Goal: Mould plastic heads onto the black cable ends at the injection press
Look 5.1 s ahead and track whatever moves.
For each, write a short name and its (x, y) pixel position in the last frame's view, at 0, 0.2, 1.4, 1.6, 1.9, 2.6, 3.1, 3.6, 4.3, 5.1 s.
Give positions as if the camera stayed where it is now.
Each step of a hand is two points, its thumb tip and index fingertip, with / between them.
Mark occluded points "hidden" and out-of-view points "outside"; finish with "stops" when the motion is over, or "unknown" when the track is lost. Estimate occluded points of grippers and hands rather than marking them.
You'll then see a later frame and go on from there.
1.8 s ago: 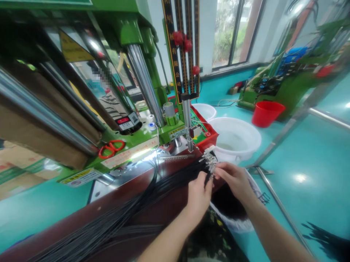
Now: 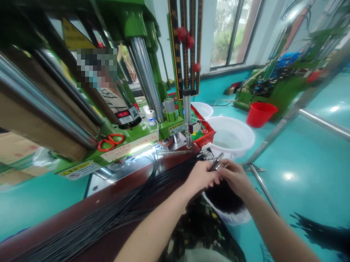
bunch of black cables with metal tips: (211, 170) (210, 161) (214, 166) (209, 184) (193, 201) (169, 199) (177, 196) (170, 202) (173, 206) (174, 207)
slotted metal jig bar: (175, 153) (175, 153) (175, 153) (175, 153) (175, 153) (173, 165) (175, 169) (177, 166) (172, 171) (173, 170)
left hand: (220, 173)/(220, 178) (221, 167)/(220, 170) (224, 165)/(222, 169) (221, 172)/(220, 178) (196, 183)/(197, 190) (176, 180)/(175, 187) (187, 182)/(183, 188) (170, 176)/(172, 181) (182, 180)/(177, 186) (182, 181)/(177, 186)
right hand: (217, 168)/(218, 166) (216, 159)/(220, 161) (218, 149)/(210, 147) (204, 164)/(195, 166) (189, 165)/(183, 167) (187, 173)/(185, 172) (185, 173)/(182, 174) (186, 174)/(185, 168) (186, 177)/(183, 171) (186, 177)/(184, 170)

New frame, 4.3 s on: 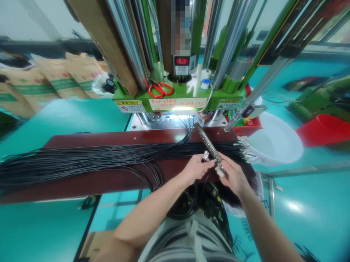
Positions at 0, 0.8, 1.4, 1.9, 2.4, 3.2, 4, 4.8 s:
bunch of black cables with metal tips: (199, 178) (199, 179) (195, 176) (198, 181) (195, 182) (196, 178) (191, 179) (190, 177)
left hand: (217, 162)/(208, 163) (216, 163)/(208, 163) (197, 144)/(196, 152) (211, 156)/(205, 160) (207, 155)/(201, 160) (206, 153)/(197, 157) (197, 147)/(193, 154) (182, 143)/(187, 149)

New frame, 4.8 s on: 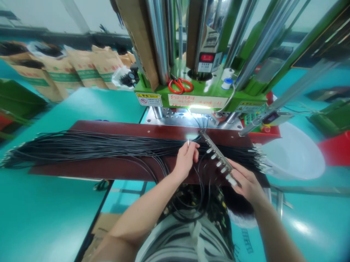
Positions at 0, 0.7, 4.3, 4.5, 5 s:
bunch of black cables with metal tips: (201, 178) (200, 180) (209, 154) stops
slotted metal jig bar: (219, 154) (214, 156) (208, 130) stops
slotted metal jig bar: hidden (193, 99) (199, 102) stops
bunch of black cables with moulded heads: (199, 135) (199, 135) (204, 123) stops
left hand: (196, 142)/(200, 149) (204, 149)/(199, 159) (200, 111)/(202, 112) (201, 110)/(202, 107) (203, 107)/(206, 103)
right hand: (230, 169)/(224, 160) (227, 170)/(221, 161) (213, 96)/(212, 97) unknown

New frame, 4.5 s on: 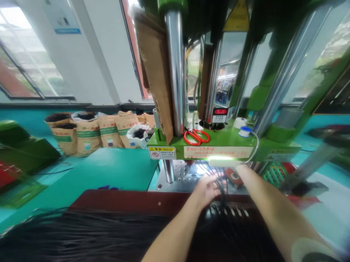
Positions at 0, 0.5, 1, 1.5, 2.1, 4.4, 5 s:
bunch of black cables with metal tips: (230, 231) (230, 231) (230, 231) (230, 231) (230, 231) (215, 204) (218, 197)
slotted metal jig bar: (230, 205) (230, 205) (230, 205) (230, 205) (230, 205) hidden (211, 169)
slotted metal jig bar: (213, 166) (215, 166) (217, 166) (221, 178) hidden hidden hidden
bunch of black cables with moulded heads: (221, 186) (221, 189) (237, 216) outside (88, 180) (147, 174) (147, 174)
left hand: (216, 177)/(216, 172) (219, 176)/(220, 169) (240, 196)/(245, 201) outside (88, 169)/(88, 171) (220, 174)/(222, 176) unknown

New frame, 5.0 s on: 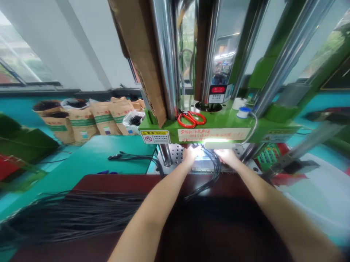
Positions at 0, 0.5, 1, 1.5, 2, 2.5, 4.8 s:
right hand: (216, 149)/(218, 159) (219, 150)/(217, 152) (213, 149)/(212, 146) (211, 146)/(210, 144) (210, 149)/(208, 147) (209, 146)/(207, 145) unknown

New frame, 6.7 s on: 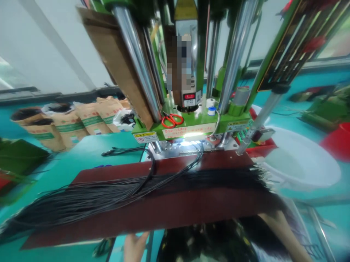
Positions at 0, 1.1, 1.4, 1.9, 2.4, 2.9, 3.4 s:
left hand: (149, 221)/(145, 218) (149, 244)/(142, 233) (212, 199)/(212, 184) (221, 171)/(216, 170) (216, 161)/(215, 167) (215, 166)/(208, 174) (219, 169)/(214, 176)

